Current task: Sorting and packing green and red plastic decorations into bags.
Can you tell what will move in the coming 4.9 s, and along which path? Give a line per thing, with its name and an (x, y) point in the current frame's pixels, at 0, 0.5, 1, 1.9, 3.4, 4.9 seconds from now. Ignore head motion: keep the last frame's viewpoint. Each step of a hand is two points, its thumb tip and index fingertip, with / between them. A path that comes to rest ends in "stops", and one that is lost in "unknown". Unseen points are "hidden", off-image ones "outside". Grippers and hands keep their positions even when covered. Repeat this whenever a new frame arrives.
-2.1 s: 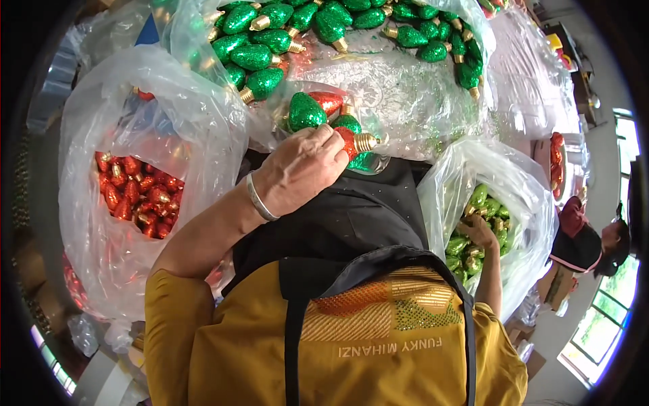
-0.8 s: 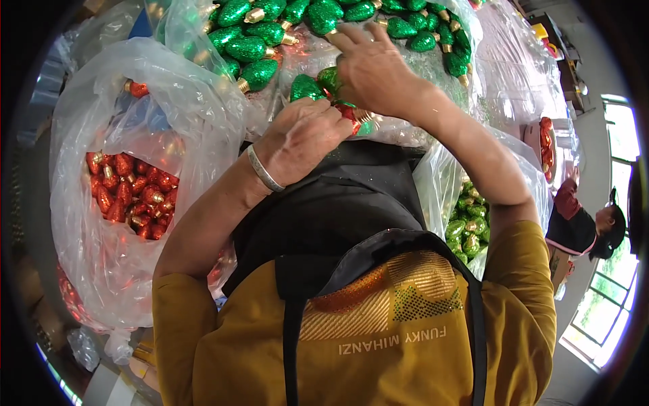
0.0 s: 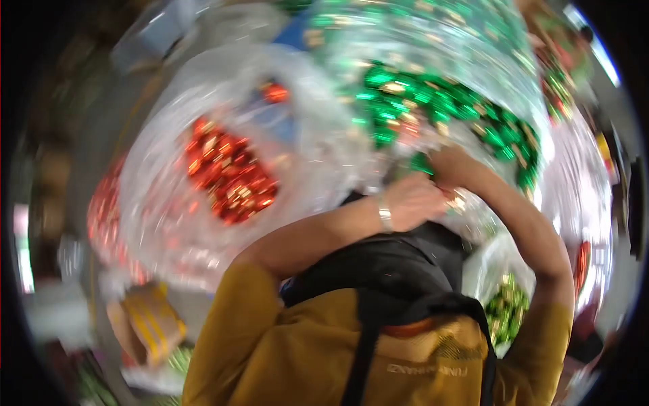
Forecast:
clear plastic tub: (452, 190) (452, 190) (452, 190) (457, 188) (431, 167) (431, 167)
red glitter bulb: (442, 201) (443, 202) (444, 189) (440, 174) stops
lime glitter bulb: (437, 164) (437, 163) (458, 169) (462, 168) (461, 159) (461, 159)
green glitter bulb: (420, 164) (420, 164) (420, 164) (444, 170) (422, 162) (422, 162)
left hand: (431, 212)/(435, 209) (425, 204)/(443, 206) (425, 198)/(436, 198) (444, 173)/(453, 158) (243, 147)/(239, 133) (440, 155)/(457, 128)
right hand: (440, 182)/(439, 171) (443, 176)/(440, 144) (454, 181)/(458, 169) (471, 164)/(469, 159) (514, 188)/(520, 178) (492, 150)/(490, 134)

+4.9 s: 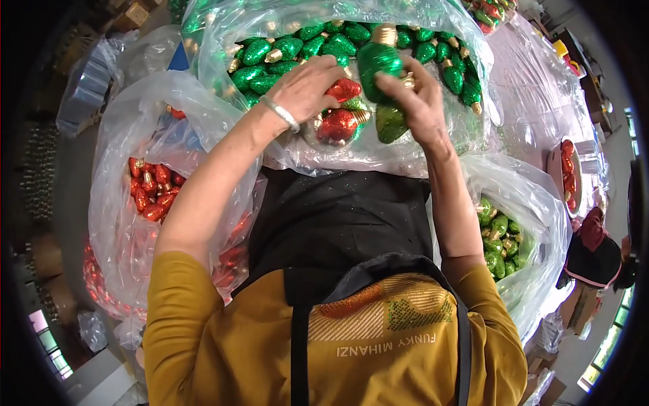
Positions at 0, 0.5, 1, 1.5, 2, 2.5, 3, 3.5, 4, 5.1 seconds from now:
clear plastic tub: (335, 122) (335, 122) (335, 122) (335, 122) (340, 125) (350, 119) (535, 24) (504, 28) (483, 20) (483, 20)
clear plastic tub: hidden hidden hidden hidden hidden (498, 106) (498, 106) (498, 106) (498, 106) (349, 145)
red glitter bulb: (339, 125) (339, 125) (339, 125) (339, 125) (347, 133) (346, 135) (517, 44) (499, 46) hidden hidden
red glitter bulb: (343, 90) (332, 80) (333, 86) (329, 90) hidden hidden hidden hidden hidden hidden
green glitter bulb: (379, 69) (354, 93) (357, 91) (356, 89) (356, 87) (368, 90) hidden hidden hidden hidden
lime glitter bulb: (391, 120) (399, 100) (406, 82) (354, 88) (342, 118) (347, 113) (529, 22) (508, 33) hidden hidden
left hand: (336, 104)/(344, 69) (317, 92)/(316, 73) (328, 97)/(337, 77) (331, 97)/(332, 72) (341, 100)/(353, 74) (343, 106)/(356, 86) (232, 91)/(233, 77) (217, 84)/(218, 77) (192, 106)/(190, 100) (166, 151)/(161, 148)
right hand: (381, 75)/(386, 59) (356, 102)/(366, 77) (352, 93)/(359, 72) (337, 47)/(340, 51) (360, 117)/(363, 101) (366, 135)/(370, 121) (535, 40)/(544, 42) (495, 39)/(507, 34) (516, 93)/(533, 92) (360, 158)/(361, 134)

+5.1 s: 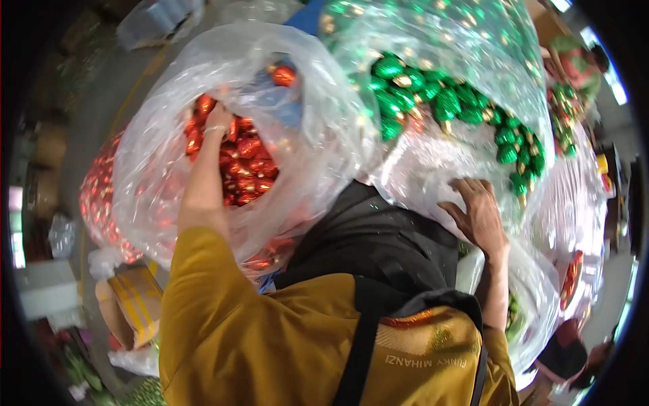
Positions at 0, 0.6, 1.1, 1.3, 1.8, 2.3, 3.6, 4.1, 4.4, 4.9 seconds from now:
clear plastic tub: (446, 193) (494, 230) (492, 219) (491, 215) (488, 203) (488, 203) (479, 180) (463, 197) stops
red glitter bulb: hidden hidden hidden hidden (499, 176) (472, 199) (480, 203) stops
green glitter bulb: hidden hidden hidden hidden (512, 166) (492, 185) (443, 198) stops
lime glitter bulb: hidden hidden hidden hidden (533, 170) (509, 160) (482, 174) (449, 179) (438, 173) (437, 171)
left hand: (235, 107)/(229, 102) (385, 105)/(382, 96) (343, 92)/(354, 90) (359, 103)/(375, 94) (507, 181)/(519, 155) (470, 183)/(494, 185) (448, 186)/(465, 173) (430, 185)/(438, 183) stops
right hand: (447, 206)/(456, 187) (491, 226)/(501, 218) (495, 300)/(504, 302) (497, 295)/(511, 294) (524, 176)/(540, 162) (502, 170)/(507, 155) (497, 168)/(499, 151) (462, 190)/(470, 185) (452, 187)/(454, 183) (447, 188)/(442, 180)

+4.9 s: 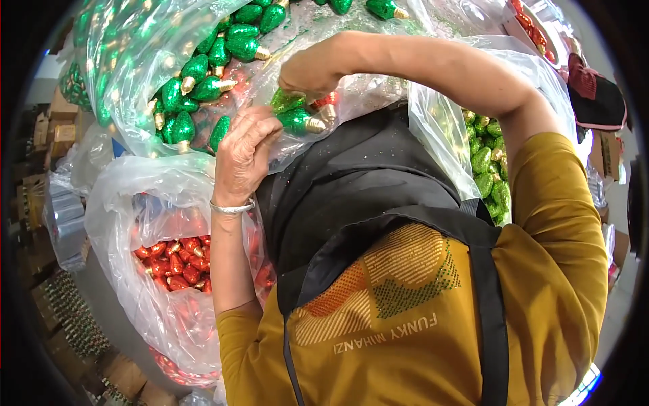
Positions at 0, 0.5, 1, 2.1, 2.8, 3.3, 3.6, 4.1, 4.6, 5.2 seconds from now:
clear plastic tub: (302, 114) (293, 119) (285, 117) (292, 134) (295, 118) (287, 78) stops
lime glitter bulb: hidden hidden hidden hidden hidden (496, 129) (468, 96) (381, 28) (315, 33) (439, 142)
green glitter bulb: hidden hidden hidden hidden hidden hidden hidden hidden (264, 18) (404, 148)
left hand: (275, 132)/(278, 124) (288, 135)/(285, 121) (286, 135)/(278, 120) (281, 131)/(281, 113) (272, 137)/(279, 123) (255, 140)/(254, 133) (292, 135)/(290, 124) (172, 269)/(169, 269) (206, 268)/(189, 265) (197, 272)/(186, 260)
right hand: (312, 99)/(302, 98) (326, 122)/(320, 120) (310, 120)/(309, 115) (313, 126)/(301, 113) (305, 132)/(294, 121) (487, 139)/(497, 132) (485, 143)/(492, 119) (339, 11)/(348, 10) (266, 34)/(269, 15) (419, 183)/(379, 119)

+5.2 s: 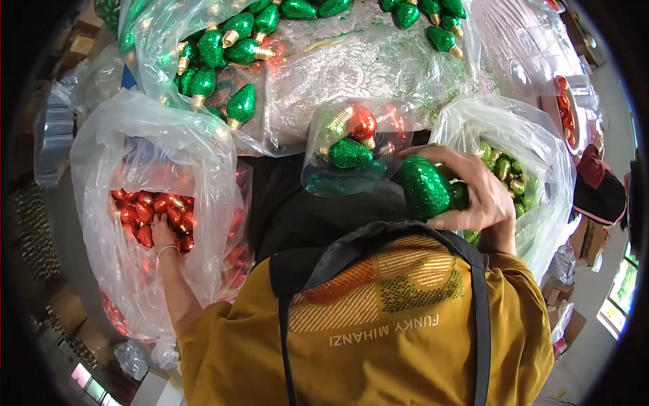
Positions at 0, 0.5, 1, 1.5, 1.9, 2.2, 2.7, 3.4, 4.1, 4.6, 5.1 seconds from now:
lime glitter bulb: (458, 195) (452, 154) (442, 116) (431, 83) (445, 79) (433, 72) (402, 67) (424, 76) (417, 60) (399, 68) (406, 82)
green glitter bulb: (426, 188) (386, 95) (393, 56) (378, 36) (372, 59) (361, 57) (353, 48) (350, 53) (335, 54) (320, 58) (314, 63)
red glitter bulb: hidden (219, 89) (334, 57) (321, 91) (322, 113) (308, 107) (275, 101) (295, 113) (301, 100) (297, 114) hidden
left hand: (168, 225)/(161, 211) (186, 139)/(160, 102) (336, 58)/(341, 41) (330, 84)/(347, 77) (321, 90)/(328, 87) (313, 81)/(317, 81) (286, 71)/(313, 70) (295, 81)/(310, 78) (278, 88)/(302, 84) (284, 101)/(301, 91) (304, 130)/(292, 118)
right hand: (426, 223)/(413, 153) (391, 134)/(373, 81) (401, 81)/(384, 27) (391, 58)/(373, 24) (385, 70)/(367, 48) (383, 69)/(369, 48) (374, 57)/(374, 41) (366, 59)/(385, 52) (338, 60)/(354, 40) (331, 65)/(348, 44) (319, 72)/(326, 53)

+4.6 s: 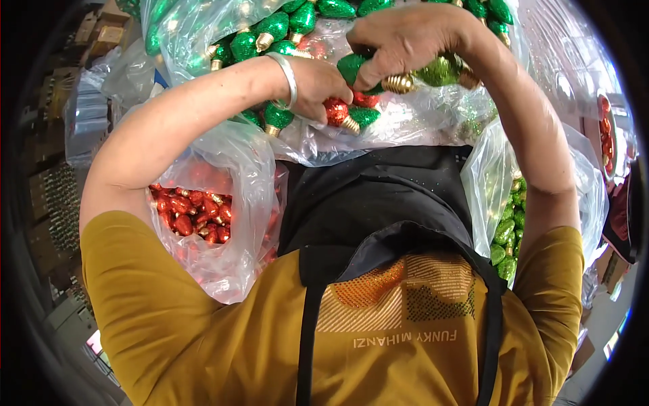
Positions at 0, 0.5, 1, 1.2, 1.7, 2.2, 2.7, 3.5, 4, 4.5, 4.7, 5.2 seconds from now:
lime glitter bulb: (440, 70) (427, 85) (430, 57) (430, 47) (404, 37) (364, 72) hidden hidden (369, 96) stops
green glitter bulb: (357, 71) (351, 73) (374, 98) (359, 88) (324, 67) (340, 67) (340, 67) (340, 67) (340, 67) (340, 67) (340, 67) hidden
red glitter bulb: (336, 112) hidden hidden hidden hidden (348, 92) (351, 93) (339, 103) (332, 109) stops
red glitter bulb: hidden hidden hidden hidden hidden hidden hidden hidden hidden hidden (194, 218) (365, 74)
green glitter bulb: hidden (486, 46) (486, 46) (486, 46) (486, 46) (486, 46) (486, 46) (486, 46) (486, 46) (486, 46) (486, 41) (429, 58)
lime glitter bulb: hidden hidden hidden hidden hidden hidden hidden hidden hidden (524, 98) (510, 103) (428, 132)
left hand: (320, 114)/(338, 102) (340, 147)/(329, 132) (348, 130)/(346, 125) (341, 131)/(337, 128) (350, 140)/(360, 114) (354, 138)/(333, 121) (360, 135)/(339, 113) (339, 133)/(339, 104) (196, 196)/(190, 193) (227, 210)/(222, 204) (200, 219)/(188, 209) (339, 91)/(371, 46)
right hand: (368, 86)/(387, 58) (356, 87)/(364, 65) (369, 96)/(357, 87) (379, 99)/(368, 95) (361, 79)/(355, 65) (289, 32)/(297, 26) (299, 78)/(298, 59) (352, 110)/(347, 89) (526, 169)/(533, 164) (516, 97)/(527, 89) (484, 46)/(494, 26) (441, 80)/(431, 37)

